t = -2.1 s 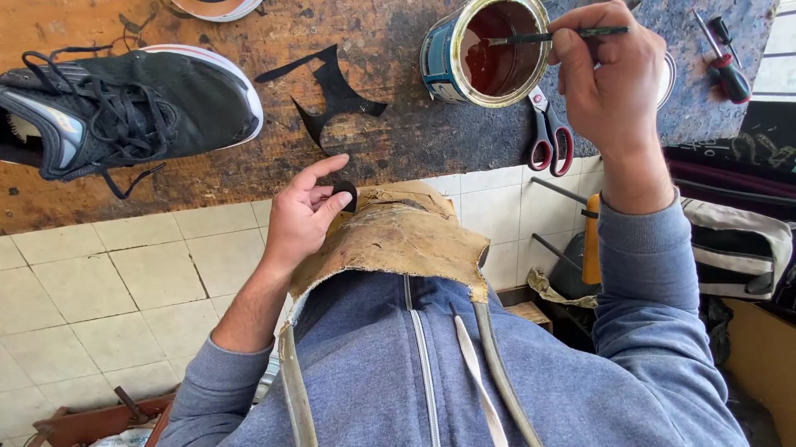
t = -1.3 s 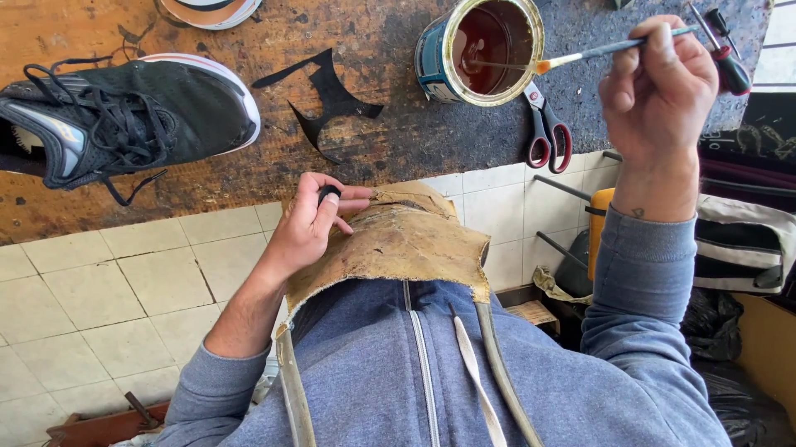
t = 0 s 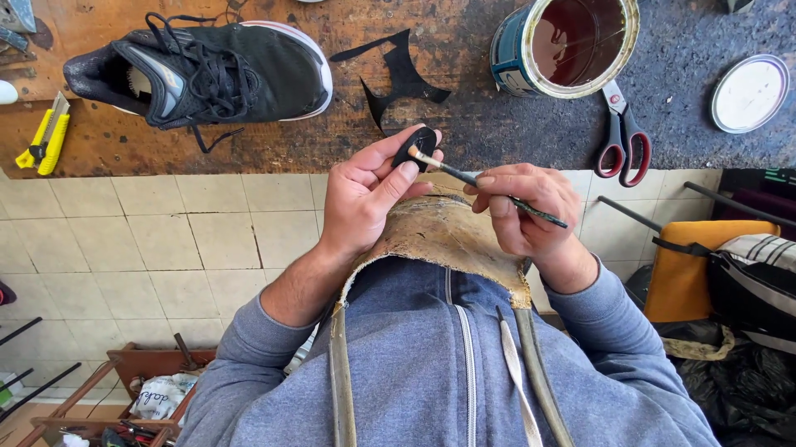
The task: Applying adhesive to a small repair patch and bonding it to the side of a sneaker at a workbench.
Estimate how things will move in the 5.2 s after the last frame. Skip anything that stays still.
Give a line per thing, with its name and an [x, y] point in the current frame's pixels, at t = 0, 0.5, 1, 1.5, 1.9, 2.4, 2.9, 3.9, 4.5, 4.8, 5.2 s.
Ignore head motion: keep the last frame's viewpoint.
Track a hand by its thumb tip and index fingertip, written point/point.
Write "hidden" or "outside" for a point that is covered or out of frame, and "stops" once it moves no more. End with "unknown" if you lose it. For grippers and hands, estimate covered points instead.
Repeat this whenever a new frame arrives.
thin dark-handled glue brush: [488, 186] [493, 183] [498, 186] [499, 174] [515, 159] [506, 178] [496, 195] [513, 169] [502, 178] [532, 154] [566, 141]
right hand: [493, 192]/[482, 183] [493, 191]/[480, 181] [504, 189]/[491, 182] [498, 177]/[484, 177] [515, 159]/[500, 160] [510, 175]/[494, 179] [497, 191]/[485, 192] [516, 170]/[498, 175] [497, 184]/[487, 182] [527, 160]/[511, 161] [573, 140]/[558, 138]

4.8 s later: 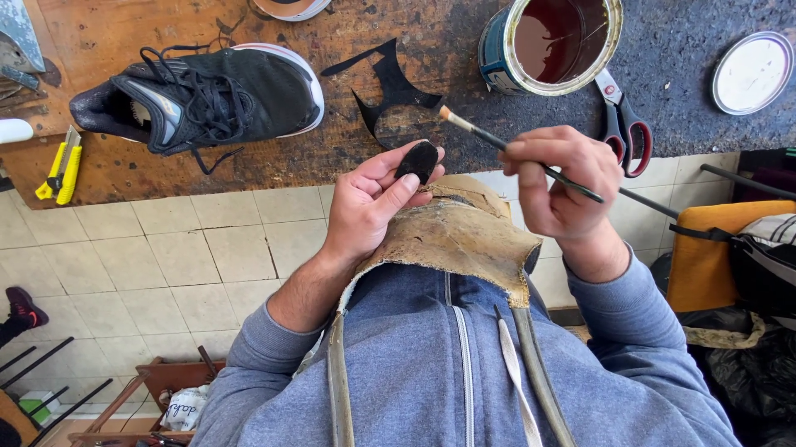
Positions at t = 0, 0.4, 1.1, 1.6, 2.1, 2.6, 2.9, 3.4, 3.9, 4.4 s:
thin dark-handled glue brush: [521, 155] [554, 141] [607, 21] [693, 24] [642, 190] [485, 182] [484, 176] [469, 184] [490, 188] [481, 196]
small black oval repair patch: [417, 161] [408, 154] [381, 168] [381, 159] [403, 151] [411, 158] [415, 159] stops
left hand: [417, 176]/[421, 142] [403, 170]/[410, 135] [372, 174]/[377, 151] [373, 170]/[372, 148] [390, 172]/[392, 133] [398, 176]/[399, 141] [401, 179]/[403, 144] stops
right hand: [516, 161]/[500, 164] [561, 139]/[546, 138] [598, 8]/[606, 14] outside/[703, 12] [728, 215]/[676, 204] [483, 177]/[471, 181] [481, 173]/[469, 177] [469, 187]/[458, 184] [485, 186]/[473, 191] [483, 192]/[471, 196]

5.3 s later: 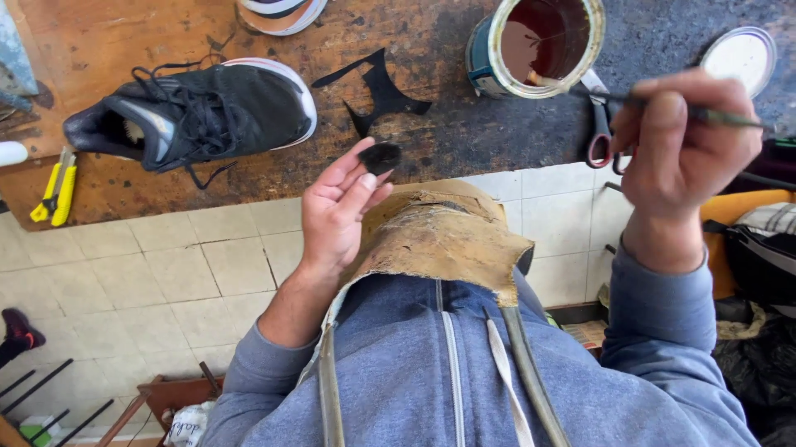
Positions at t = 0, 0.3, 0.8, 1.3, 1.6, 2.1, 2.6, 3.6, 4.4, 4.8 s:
thin dark-handled glue brush: [647, 103] [605, 31] [640, 14] [736, 5] [497, 193] [462, 184] [464, 187] [511, 168] [478, 198] [485, 200]
small black oval repair patch: [379, 158] [374, 156] [373, 153] [385, 148] [399, 147] [400, 150] [400, 152] [394, 155] [402, 159] [406, 161]
left hand: [373, 179]/[366, 143] [367, 177]/[361, 141] [365, 173]/[361, 138] [376, 168]/[372, 130] [386, 169]/[383, 130] [386, 172]/[382, 133] [388, 175]/[383, 136] [388, 176]/[379, 139] [393, 181]/[386, 144] [398, 182]/[392, 145]
right hand: [669, 90]/[640, 93] [603, 20]/[601, 29] outside/[631, 12] [751, 74]/[738, 71] [510, 193]/[494, 190] [462, 184]/[453, 181] [464, 187]/[454, 189] [507, 172]/[497, 172] [480, 198]/[471, 194] [486, 197]/[477, 197]

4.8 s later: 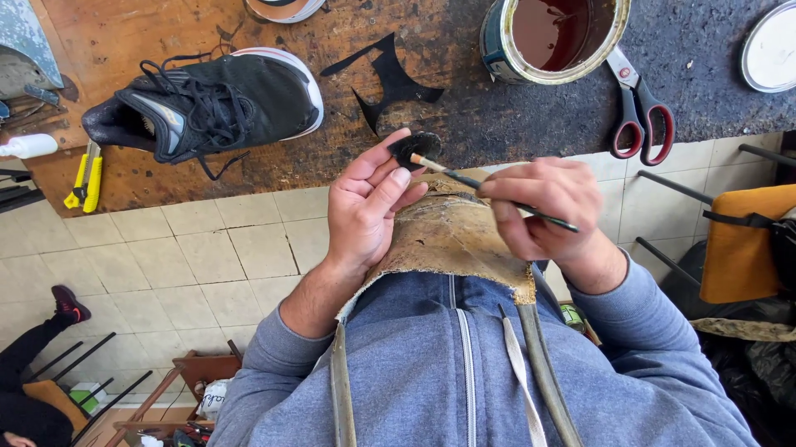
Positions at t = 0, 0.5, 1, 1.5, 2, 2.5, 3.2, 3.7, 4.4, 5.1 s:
thin dark-handled glue brush: [494, 192] [482, 190] [494, 171] [543, 164] [510, 185] [529, 183] [539, 179] [644, 150] [595, 124] [572, 125]
small black oval repair patch: [414, 150] [422, 157] [424, 158] [414, 153] [419, 157] [416, 152] [417, 156] [409, 174] [405, 184] [351, 183]
left hand: [405, 172]/[400, 133] [412, 179]/[409, 143] [413, 178]/[411, 141] [405, 174]/[402, 138] [410, 177]/[408, 140] [408, 175]/[404, 137] [408, 176]/[406, 139] [399, 193]/[401, 157] [391, 201]/[397, 164] [341, 201]/[342, 167]
right hand: [495, 189]/[485, 189] [483, 188]/[471, 190] [491, 172]/[480, 172] [540, 167]/[527, 165] [520, 178]/[509, 177] [522, 181]/[511, 183] [538, 179]/[524, 180] [655, 128]/[631, 148] [595, 99]/[626, 113] [383, 186]/[376, 183]

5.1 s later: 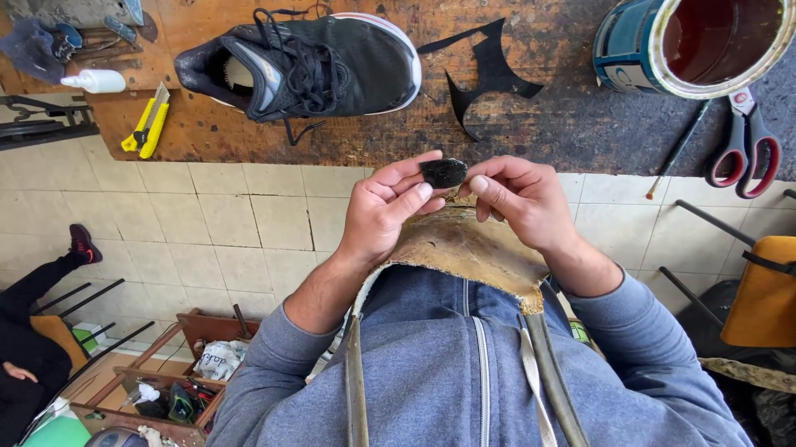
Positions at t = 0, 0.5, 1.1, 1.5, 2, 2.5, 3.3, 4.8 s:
small black oval repair patch: [443, 173] [380, 181] [337, 197] [387, 190] [426, 210] [457, 199] hidden hidden
black laced sneaker with white sole: [301, 68] [301, 68] [301, 68] [301, 68] [306, 73] [322, 120] [294, 103] [378, 88]
left hand: [430, 189]/[435, 154] [357, 189]/[373, 159] [298, 206]/[321, 181] [215, 132]/[215, 110] [250, 48]/[271, 48] [329, 146]/[313, 142] [279, 157]/[272, 146] [251, 145]/[261, 133]
right hand: [475, 181]/[466, 177] [405, 185]/[406, 179] [363, 203]/[367, 202] [403, 201]/[406, 202] [441, 220]/[444, 218] [475, 208]/[482, 204] [369, 165]/[377, 164] [450, 179]/[451, 169]

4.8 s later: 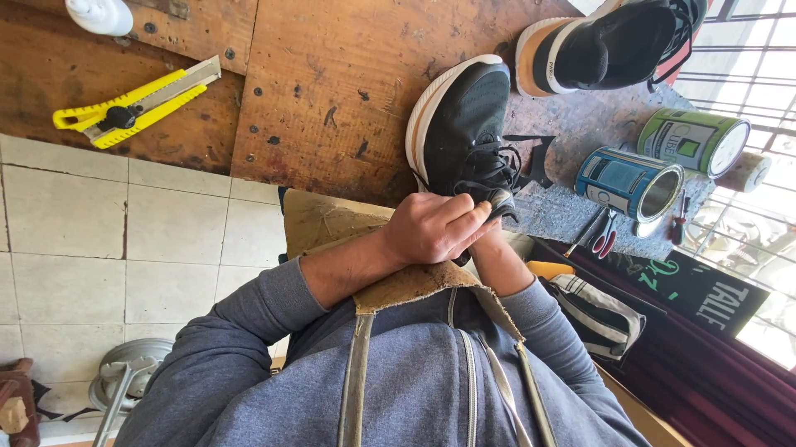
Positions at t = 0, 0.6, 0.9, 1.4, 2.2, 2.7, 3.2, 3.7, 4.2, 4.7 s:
black laced sneaker with white sole: [463, 151] [463, 152] [463, 152] [468, 162] [485, 151] [486, 155] [470, 160] [475, 166] [484, 165] [485, 167]
left hand: [490, 222]/[488, 209] [499, 220]/[496, 207] [498, 219]/[495, 209] [434, 144]/[428, 116] [451, 135]/[439, 95] [454, 136]/[444, 98] [450, 135]/[441, 99] [451, 137]/[441, 99] [476, 154]/[459, 95] [475, 145]/[465, 92]
right hand: [482, 232]/[481, 224] [479, 238]/[473, 226] [478, 235]/[470, 222] [481, 231]/[470, 215] [517, 223]/[501, 185] [490, 198]/[498, 188] [458, 217]/[464, 208] [475, 208]/[476, 194] [513, 202]/[493, 179] [506, 203]/[486, 178]

